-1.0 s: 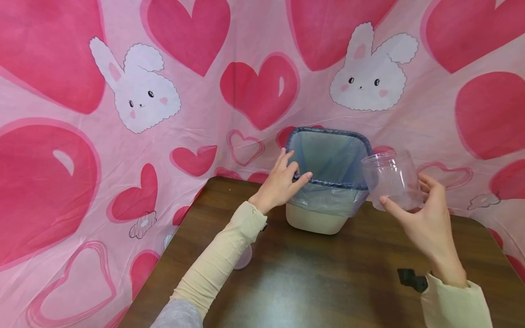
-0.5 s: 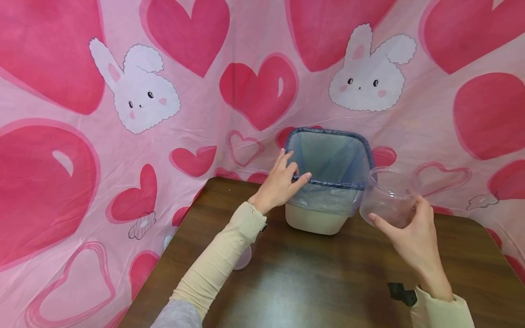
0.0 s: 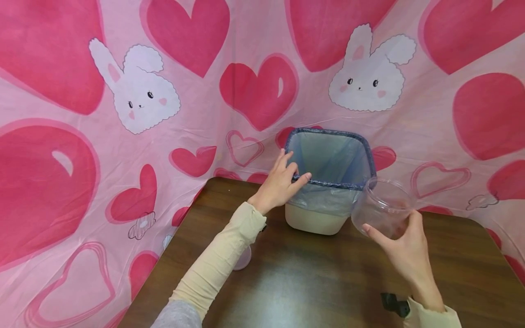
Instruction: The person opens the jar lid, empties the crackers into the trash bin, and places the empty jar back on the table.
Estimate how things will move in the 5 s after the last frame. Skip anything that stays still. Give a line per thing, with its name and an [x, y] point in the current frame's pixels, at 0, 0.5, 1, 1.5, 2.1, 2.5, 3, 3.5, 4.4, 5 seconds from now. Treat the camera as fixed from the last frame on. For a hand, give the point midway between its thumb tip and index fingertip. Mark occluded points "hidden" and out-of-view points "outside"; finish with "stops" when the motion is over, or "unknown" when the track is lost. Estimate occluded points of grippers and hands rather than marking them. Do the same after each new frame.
clear plastic jar: [382, 209] [371, 220] [360, 226] [351, 232] [341, 240] [336, 244] [330, 250] [325, 256] [318, 269] [314, 272]
right hand: [387, 216] [374, 225] [363, 232] [353, 239] [343, 248] [337, 253] [332, 258] [328, 264] [320, 279] [317, 281]

